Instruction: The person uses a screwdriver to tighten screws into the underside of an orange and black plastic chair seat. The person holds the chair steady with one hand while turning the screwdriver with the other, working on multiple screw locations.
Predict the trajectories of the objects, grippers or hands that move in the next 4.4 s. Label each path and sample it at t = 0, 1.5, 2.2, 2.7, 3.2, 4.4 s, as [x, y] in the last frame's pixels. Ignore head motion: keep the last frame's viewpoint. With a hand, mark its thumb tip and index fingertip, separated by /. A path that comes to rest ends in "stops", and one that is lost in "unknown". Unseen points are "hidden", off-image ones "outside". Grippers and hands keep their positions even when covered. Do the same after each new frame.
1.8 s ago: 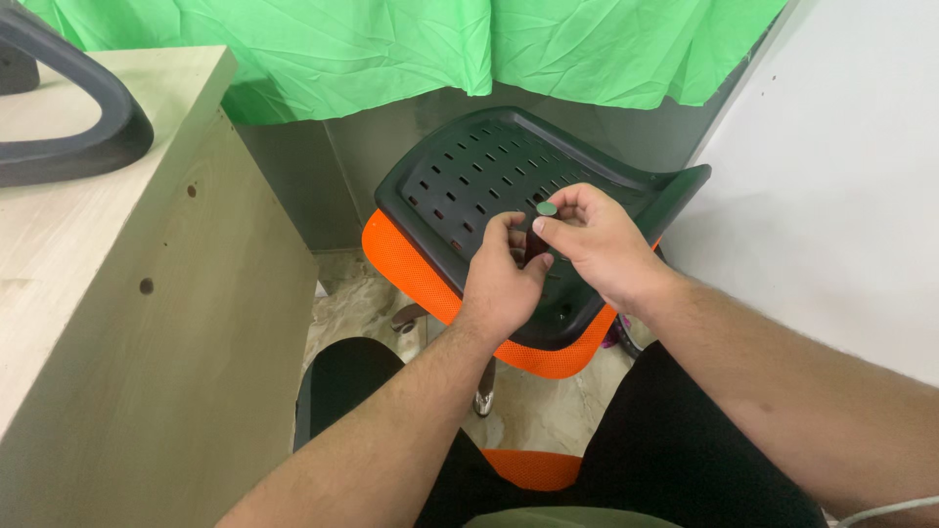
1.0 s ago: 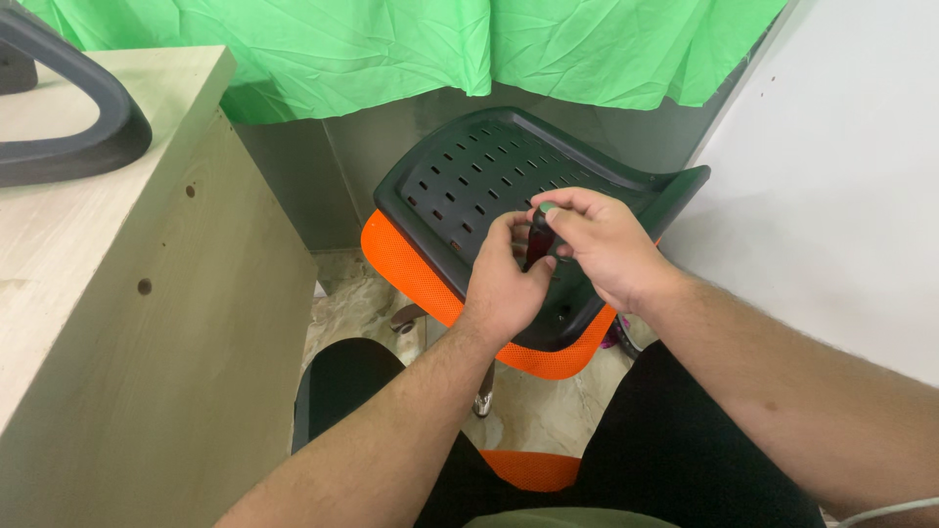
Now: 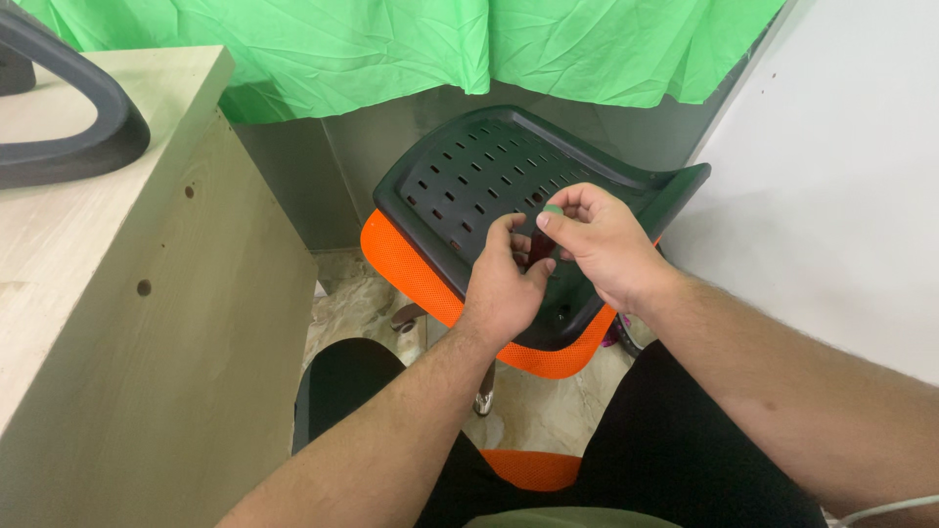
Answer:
left hand: [547, 267]/[519, 224] [552, 260]/[521, 216] [513, 318]/[511, 313] [512, 317]/[512, 311] [542, 297]/[523, 280] [546, 265]/[532, 243]
right hand: [544, 212]/[542, 202] [539, 222]/[540, 206] [548, 244]/[522, 203] [548, 241]/[527, 203] [533, 238]/[534, 220] [532, 222]/[536, 213]

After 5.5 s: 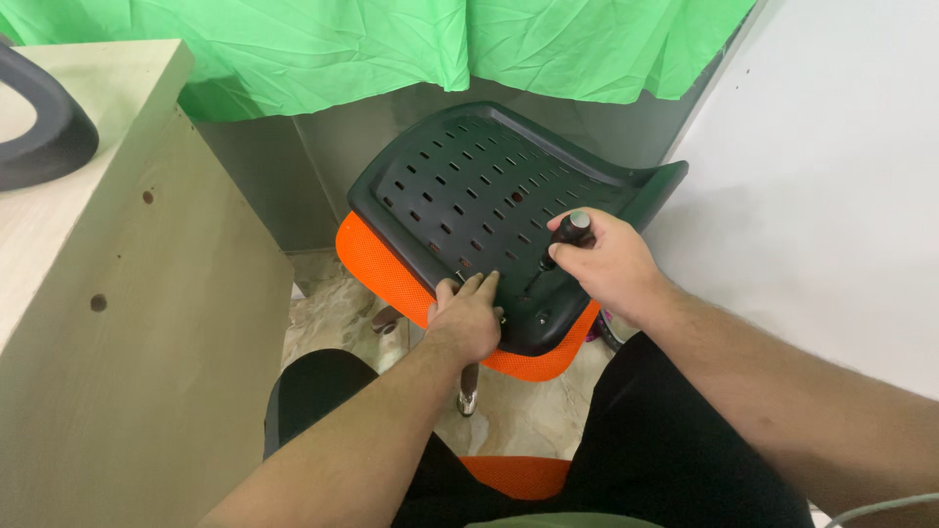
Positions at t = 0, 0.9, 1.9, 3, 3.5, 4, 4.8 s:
left hand: [498, 313]/[494, 273] [488, 319]/[491, 300] [494, 305]/[492, 300] [488, 289]/[462, 249] [472, 289]/[479, 279] [493, 264]/[496, 259] [522, 319]/[527, 318]
right hand: [552, 249]/[549, 231] [554, 260]/[548, 242] [554, 262]/[548, 244] [558, 264]/[552, 242] [560, 265]/[553, 244] [556, 258]/[558, 244] [554, 270]/[550, 253]

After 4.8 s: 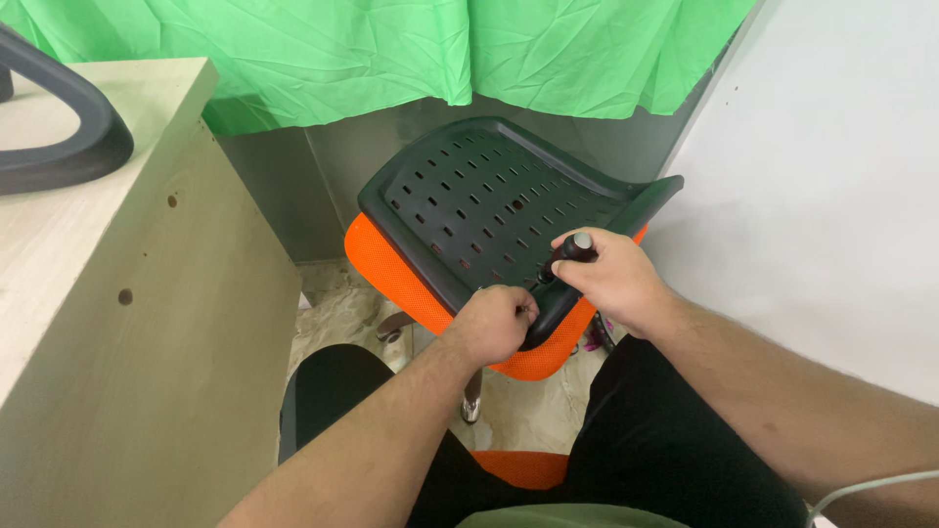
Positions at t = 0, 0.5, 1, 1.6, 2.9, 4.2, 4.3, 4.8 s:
screwdriver with dark red and black handle: [556, 263] [554, 262] [554, 262] [552, 260] [551, 234] [546, 235] stops
left hand: [527, 316]/[532, 315] [522, 321]/[528, 319] [525, 318]/[529, 302] [521, 309]/[526, 300] [521, 311]/[513, 312] [519, 306]/[520, 298] [519, 311]/[513, 305] [518, 317]/[511, 316]
right hand: [557, 268]/[553, 252] [557, 268]/[554, 251] [556, 264]/[552, 250] [552, 262]/[548, 250] [559, 222]/[558, 171] [554, 227]/[549, 172] [563, 210]/[541, 157] [554, 204]/[535, 154]

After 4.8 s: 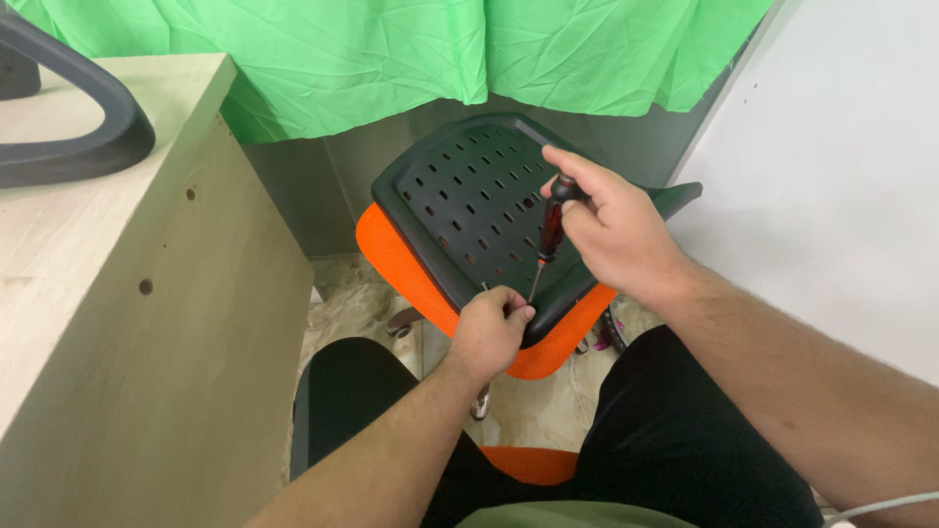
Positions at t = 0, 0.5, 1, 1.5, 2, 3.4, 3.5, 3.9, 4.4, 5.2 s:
left hand: [526, 315]/[519, 314] [531, 311]/[530, 304] [527, 314]/[525, 305] [525, 318]/[521, 312] [562, 260]/[539, 237] [555, 247]/[532, 219] [548, 242]/[538, 226] stops
right hand: [563, 202]/[544, 151] [544, 220]/[537, 173] [557, 197]/[533, 166] [557, 194]/[536, 166] [542, 204]/[528, 172] [548, 191]/[541, 183] [562, 191]/[541, 180] [558, 193]/[537, 187] [570, 191]/[538, 188] [562, 195]/[535, 186]

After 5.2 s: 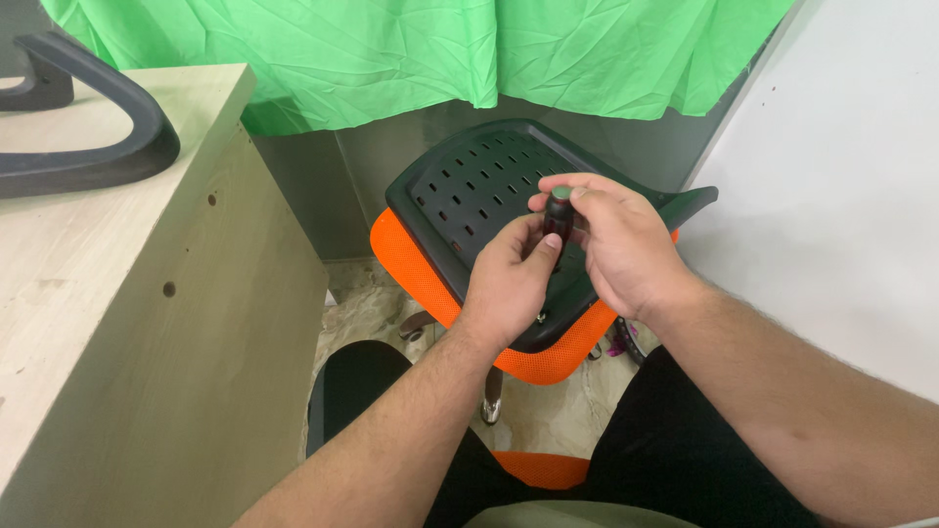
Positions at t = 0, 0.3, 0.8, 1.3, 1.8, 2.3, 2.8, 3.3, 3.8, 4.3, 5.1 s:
left hand: [560, 238]/[554, 221] [556, 236]/[555, 227] [553, 235]/[554, 227] [561, 240]/[551, 233] [553, 228]/[550, 218] [547, 227]/[559, 226] [550, 225]/[555, 223] [546, 228]/[553, 223] [552, 233]/[564, 231] [558, 248]/[552, 241] [560, 241]/[551, 223]

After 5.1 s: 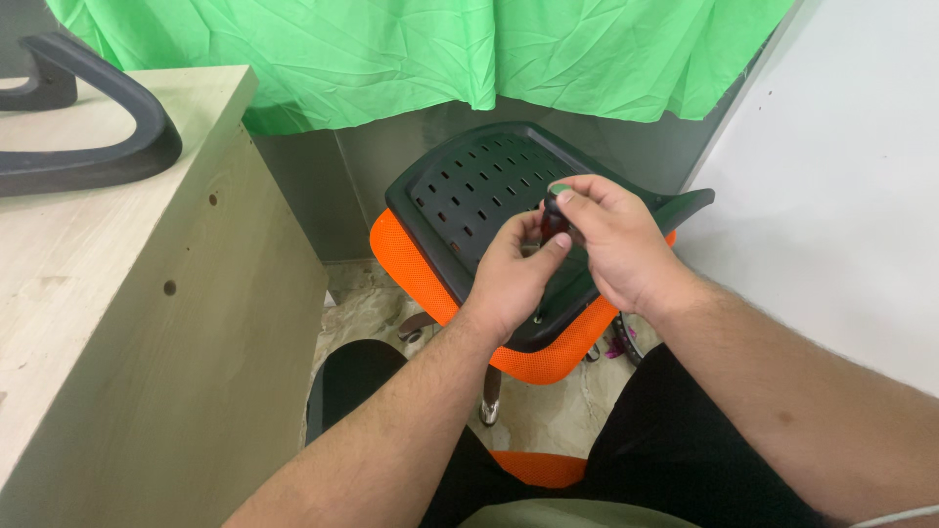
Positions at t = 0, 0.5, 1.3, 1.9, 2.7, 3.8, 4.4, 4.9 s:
screwdriver with dark red and black handle: [552, 230] [549, 230] [563, 239] [556, 235] [610, 215] [543, 252] [536, 249] [607, 248]
orange swivel chair seat: [431, 292] [431, 292] [431, 292] [431, 292] [444, 292] [444, 324] [498, 322] [480, 315]
left hand: [562, 239]/[553, 221] [558, 240]/[550, 228] [572, 253]/[562, 234] [569, 255]/[551, 241] [598, 306]/[568, 255] [508, 312]/[525, 278] [497, 297]/[500, 269] [583, 314]/[596, 278]
right hand: [563, 190]/[551, 190] [568, 200]/[547, 189] [564, 210]/[549, 188] [559, 222]/[544, 204] [616, 207]/[616, 184] [547, 258]/[548, 235] [547, 258]/[548, 236] [618, 250]/[618, 226]

